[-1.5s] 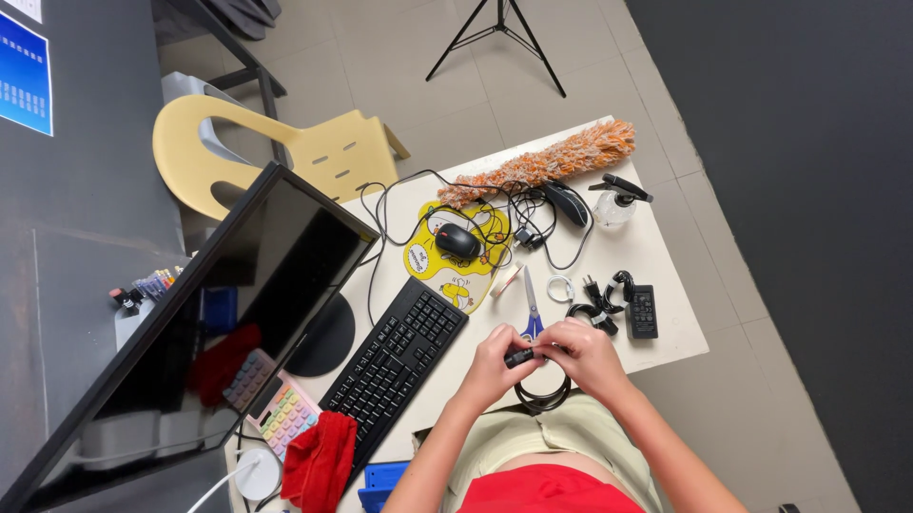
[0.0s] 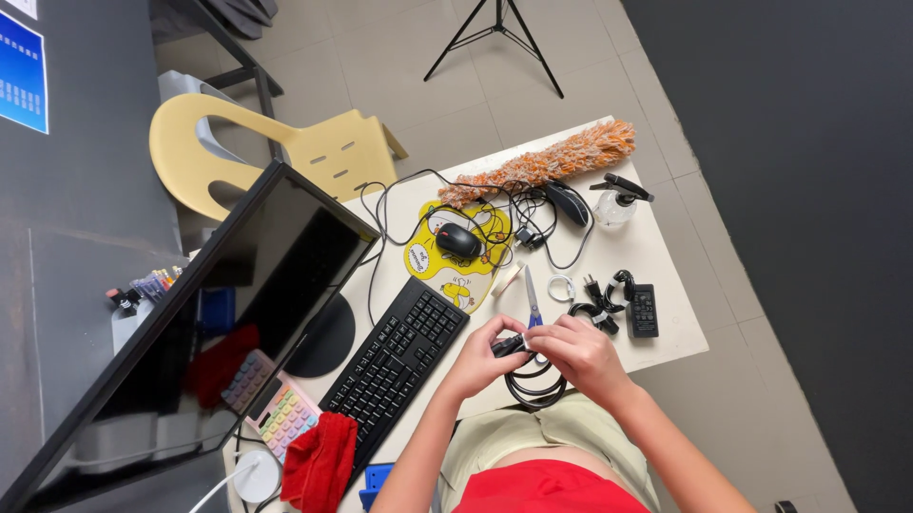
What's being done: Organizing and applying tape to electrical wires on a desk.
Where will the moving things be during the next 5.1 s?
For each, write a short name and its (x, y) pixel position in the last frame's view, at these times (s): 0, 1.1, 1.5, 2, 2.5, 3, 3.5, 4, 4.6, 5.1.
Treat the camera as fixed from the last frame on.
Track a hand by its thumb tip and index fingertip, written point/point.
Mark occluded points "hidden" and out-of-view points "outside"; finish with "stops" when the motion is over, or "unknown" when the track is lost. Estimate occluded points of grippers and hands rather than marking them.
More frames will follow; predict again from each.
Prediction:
coiled black power cable: (532, 376) (528, 375) (526, 377) (526, 373) (522, 359) (520, 339) (524, 333) (549, 335) (581, 349) (579, 331)
left hand: (527, 357)/(522, 336) (523, 353)/(518, 332) (520, 358)/(519, 334) (521, 348)/(514, 334) (512, 346)/(511, 330) (509, 337)/(503, 331) (518, 330)/(519, 327) (532, 320)/(538, 324) (560, 320)/(571, 334) (553, 314)/(564, 315)
right hand: (541, 351)/(534, 341) (540, 357)/(530, 350) (543, 364)/(529, 352) (541, 350)/(534, 341) (531, 325)/(524, 322) (510, 345)/(524, 297) (536, 323)/(528, 321) (555, 312)/(546, 320) (566, 316)/(565, 315) (569, 299)/(563, 295)

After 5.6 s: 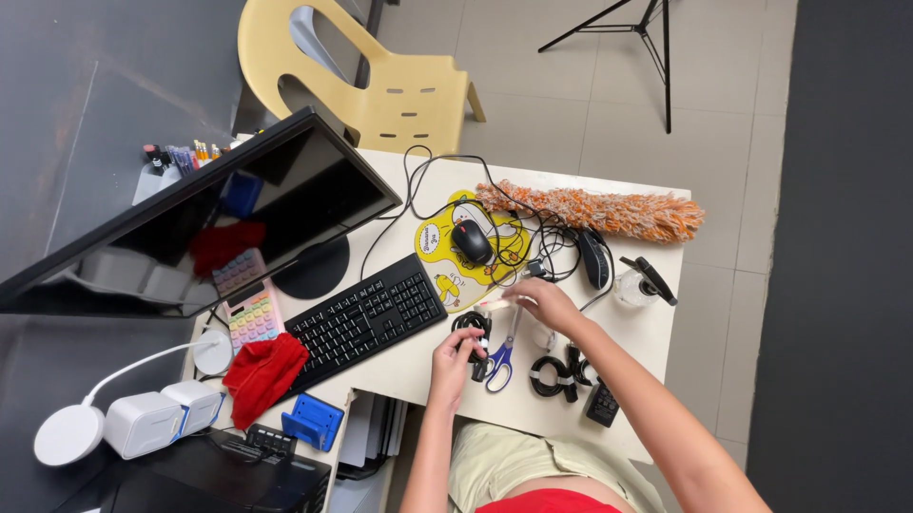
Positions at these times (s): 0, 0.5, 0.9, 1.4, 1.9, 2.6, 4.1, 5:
coiled black power cable: (472, 333) (462, 308) (460, 308) (456, 305) (455, 302) (455, 292) (452, 284) (446, 287)
roll of cream tape: (494, 302) (487, 299) (483, 298) (485, 315) (487, 324) (481, 328) (468, 345) (468, 345)
left hand: (473, 338)/(482, 333) (487, 326)/(485, 300) (480, 314)/(475, 296) (474, 312)/(473, 307) (467, 303)/(468, 301) (479, 332)/(470, 292) (458, 337)/(466, 297) (456, 343)/(462, 295)
right hand: (519, 304)/(506, 291) (505, 318)/(498, 301) (481, 321)/(480, 311) (483, 326)/(489, 333) (492, 334)/(488, 347) (484, 336)/(475, 335) (513, 377)/(528, 360) (521, 360)/(527, 351)

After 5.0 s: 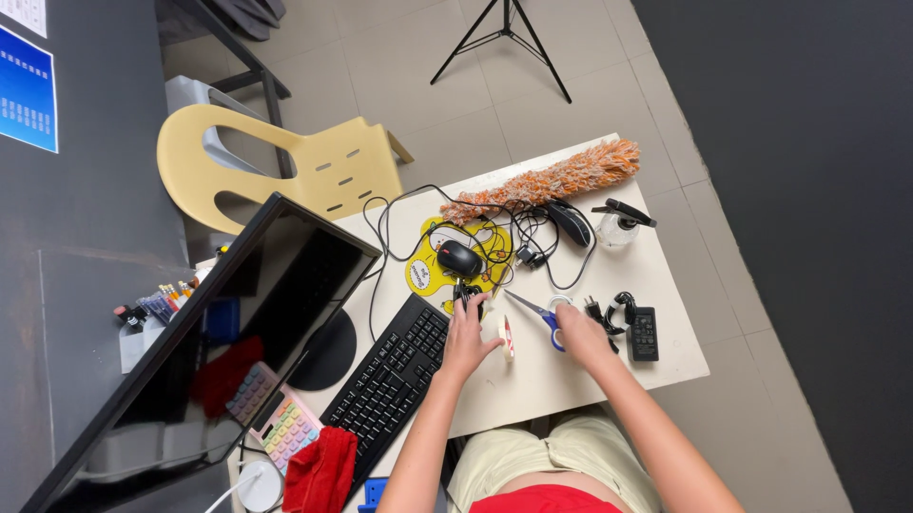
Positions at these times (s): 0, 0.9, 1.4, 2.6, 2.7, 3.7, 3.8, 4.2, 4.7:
coiled black power cable: (466, 296) (477, 302) (483, 308) (494, 310) (495, 310) (494, 313) (491, 314) (494, 320) (503, 321)
blue-handled scissors: (546, 318) (524, 469) stops
short strip of white tape: (488, 299) (500, 306) (508, 305) (487, 321) stops
left hand: (501, 343)/(486, 296) (493, 326)/(491, 298) (486, 322)/(485, 309) (478, 315)/(479, 310) (478, 315)/(480, 309) (480, 311)/(473, 301) (479, 314)/(473, 313) (480, 318)/(475, 321) (481, 320)/(482, 322)
right hand: (562, 331)/(563, 321) (507, 311)/(503, 308) (511, 316)/(506, 318) (498, 330)/(494, 324) (497, 330)/(492, 323) (499, 332)/(497, 323) (498, 337)/(495, 329) stops

